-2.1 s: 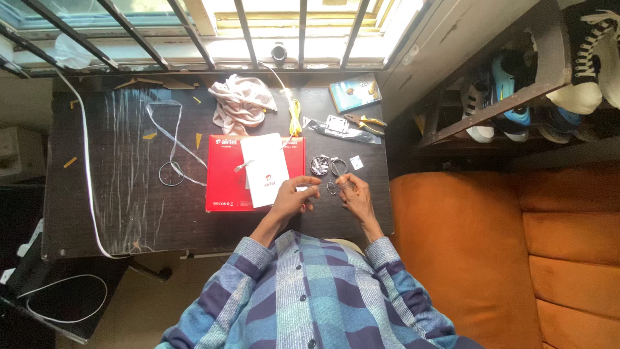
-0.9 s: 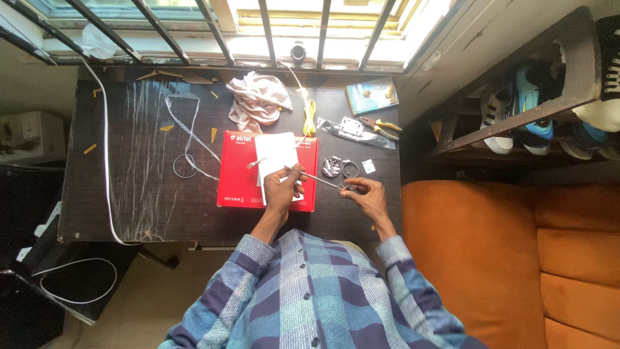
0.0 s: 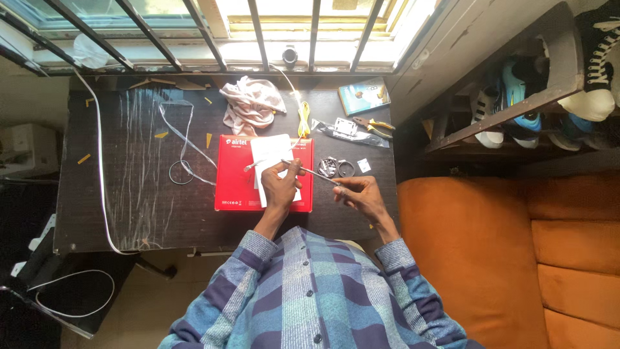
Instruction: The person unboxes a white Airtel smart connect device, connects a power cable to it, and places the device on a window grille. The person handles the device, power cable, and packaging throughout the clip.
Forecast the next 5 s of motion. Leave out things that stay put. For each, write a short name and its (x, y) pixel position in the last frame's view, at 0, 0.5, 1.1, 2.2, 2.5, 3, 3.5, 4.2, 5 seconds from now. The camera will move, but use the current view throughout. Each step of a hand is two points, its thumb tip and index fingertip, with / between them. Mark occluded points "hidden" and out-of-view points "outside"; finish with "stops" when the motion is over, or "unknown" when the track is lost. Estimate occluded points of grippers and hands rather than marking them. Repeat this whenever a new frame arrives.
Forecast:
thin grey metal tool: (319, 175) (319, 176) (329, 184) (311, 182) (304, 182) (305, 180) (303, 179) (307, 177) (310, 179)
white cylindrical cable gland body: hidden hidden (312, 184) (301, 168) (295, 165) (298, 164) (298, 165) (302, 165) (308, 168)
left hand: (298, 160)/(302, 168) (304, 163)/(308, 171) (311, 177)/(311, 169) (294, 161)/(305, 160) (285, 152)/(297, 159) (287, 152)/(300, 158) (284, 152)/(298, 157) (290, 153)/(303, 160) (299, 157)/(311, 161)
right hand: (336, 189)/(333, 182) (339, 186)/(334, 186) (334, 182)/(331, 180) (314, 185)/(314, 183) (308, 185)/(312, 183) (310, 184)/(311, 184) stops

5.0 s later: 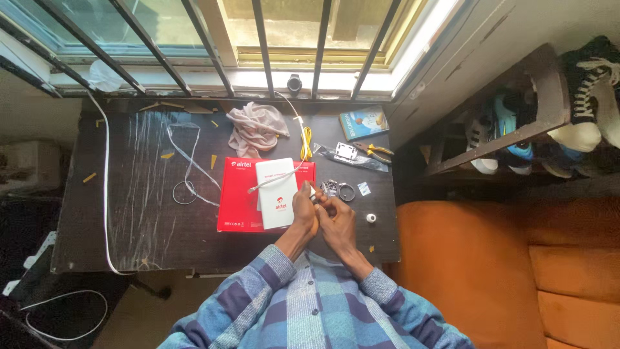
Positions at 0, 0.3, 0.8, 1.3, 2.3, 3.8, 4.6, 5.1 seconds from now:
thin grey metal tool: (318, 201) (318, 201) (347, 207) (359, 184) (352, 190) stops
white cylindrical cable gland body: (312, 192) (311, 187) (314, 193) (306, 212) (299, 198) (279, 201) stops
small white gland cap nut: (371, 218) (371, 218) (371, 218) (371, 218) (371, 218) (371, 219) (318, 191) (255, 187)
small black rubber seal: hidden hidden hidden hidden (319, 191) (303, 187) stops
left hand: (304, 181)/(315, 185) (300, 178)/(314, 184) (302, 180)/(315, 185) (320, 209)/(316, 204) (309, 202)/(301, 193) (290, 197)/(286, 187) (248, 196)/(242, 183) (257, 192)/(257, 184)
right hand: (318, 206)/(319, 209) (321, 208)/(323, 209) (356, 217)/(352, 212) (355, 198)/(363, 192) (322, 190)/(322, 185) (368, 219)/(377, 210) (319, 197)/(319, 182) (255, 194)/(257, 178)

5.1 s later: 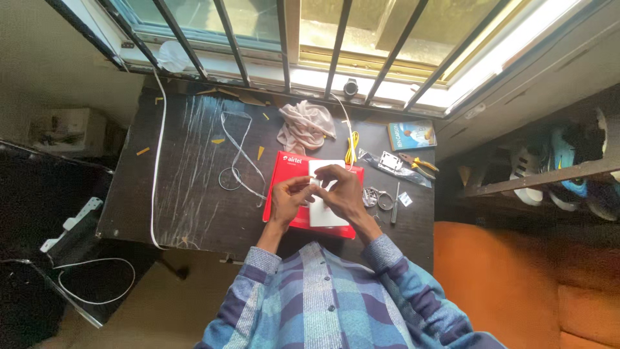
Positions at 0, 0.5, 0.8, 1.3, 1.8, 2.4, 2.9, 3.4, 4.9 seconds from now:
white power cable: (344, 169) (346, 169) (316, 179) (335, 177) (349, 171) (353, 193) (349, 196) (350, 194) (359, 184)
small white gland cap nut: (315, 182) (285, 183) (289, 183) (312, 180) (343, 184) (362, 171) stops
left hand: (314, 188)/(312, 180) (285, 185)/(284, 178) (288, 186)/(288, 178) (311, 185)/(308, 177) (335, 181)/(334, 185) (340, 195)/(340, 197) (333, 190)/(335, 196) (330, 200)/(332, 188) (338, 200)/(334, 181)
right hand: (314, 189)/(317, 174) (315, 186)/(311, 184) (315, 182)/(313, 180) (326, 180)/(324, 178) (340, 190)/(344, 177) (364, 199)/(363, 180) (345, 202)/(346, 196) (348, 198)/(349, 194) (350, 199)/(349, 191)

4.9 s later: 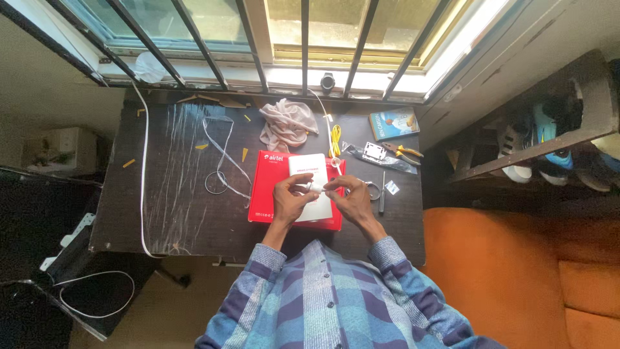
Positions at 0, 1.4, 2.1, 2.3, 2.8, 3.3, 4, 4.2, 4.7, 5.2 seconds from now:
white Airtel smart connect device: (311, 184) (311, 184) (311, 184) (310, 187) (310, 184) (298, 176) (298, 179) (299, 180) (282, 173) (283, 173)
white power cable: (338, 177) (324, 188) (330, 191) (333, 187) (335, 183) (334, 178) (345, 177) (348, 174) (333, 180) (331, 176)
white cylindrical cable gland body: (316, 188) (337, 185) (336, 168) (336, 168) (336, 168) (336, 168) (334, 166) (283, 116) stops
left hand: (316, 195)/(312, 176) (306, 183)/(307, 179) (293, 182)/(286, 178) (299, 191)/(285, 186) (310, 190)/(308, 190) (294, 175)/(302, 179) (298, 182)/(299, 179) (300, 183)/(300, 180) (286, 177)/(287, 174) (287, 178)/(288, 176)
right hand: (327, 193)/(326, 185) (340, 189)/(344, 182) (325, 191)/(323, 187) (326, 190)/(329, 186) (331, 185)/(332, 182) (332, 185)/(333, 177) (340, 180)/(342, 172) (351, 179)/(352, 171) (322, 198)/(322, 194) (314, 193)/(315, 195)

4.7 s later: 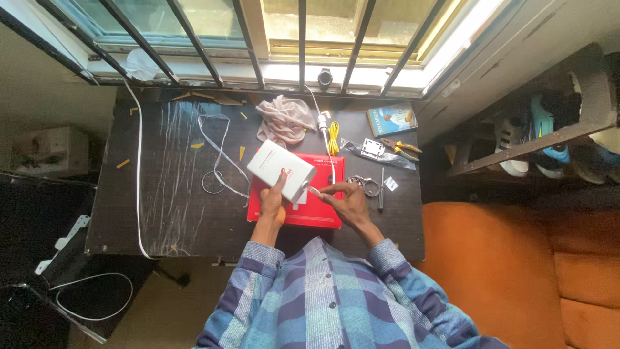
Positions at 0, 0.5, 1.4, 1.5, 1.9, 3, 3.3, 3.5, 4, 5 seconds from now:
white Airtel smart connect device: (281, 171) (282, 171) (284, 165) (281, 164) (262, 167) (267, 168) (270, 170) (271, 171) (273, 173) (278, 176)
white power cable: (332, 176) (330, 173) (317, 155) (315, 152) (313, 153) (317, 157) (318, 158) (317, 159) (316, 161) (318, 167)
left hand: (284, 174)/(286, 171) (285, 175)/(286, 173) (279, 160)/(284, 156) (275, 160)/(281, 155) (256, 167)/(263, 161) (265, 171)/(269, 164) (268, 171)/(273, 164) (269, 172)/(274, 165) (272, 174)/(276, 167) (278, 177)/(283, 171)
right hand: (322, 195)/(321, 191) (313, 190)/(315, 192) (305, 171)/(310, 175) (302, 166)/(308, 170) (286, 174)/(293, 176) (288, 176)/(295, 179) (289, 176)/(297, 178) (290, 177)/(295, 182) (293, 178)/(296, 186) (298, 184)/(301, 189)

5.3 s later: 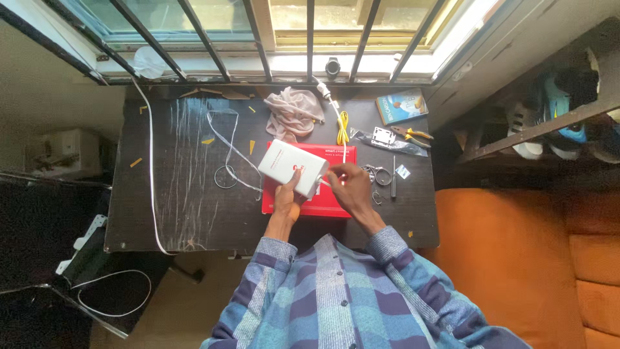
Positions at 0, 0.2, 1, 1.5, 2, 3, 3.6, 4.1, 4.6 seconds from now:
white Airtel smart connect device: (293, 169) (294, 169) (313, 175) (327, 184) (304, 185) (293, 190) stops
white power cable: (343, 167) (347, 182) (358, 158) (358, 158) (358, 158) (358, 158) (358, 158) (362, 153) (371, 150)
white cylindrical cable gland body: (325, 92) (325, 92) (325, 92) (325, 92) (325, 92) (325, 92) outside outside (415, 47)
left hand: (298, 171)/(301, 168) (305, 177)/(307, 172) (315, 167)/(311, 159) (327, 179)/(309, 166) (339, 192)/(313, 154) (332, 148)/(317, 129) (328, 122)/(324, 111) (339, 127)/(336, 118) (352, 163)/(352, 150)
right hand: (329, 173)/(330, 171) (349, 175)/(351, 175) (335, 190)/(337, 186) (350, 172)/(348, 168) (338, 179)/(342, 169) (350, 113)/(352, 112) (333, 90)/(342, 83) (356, 117)/(360, 114) (384, 144)/(380, 141)

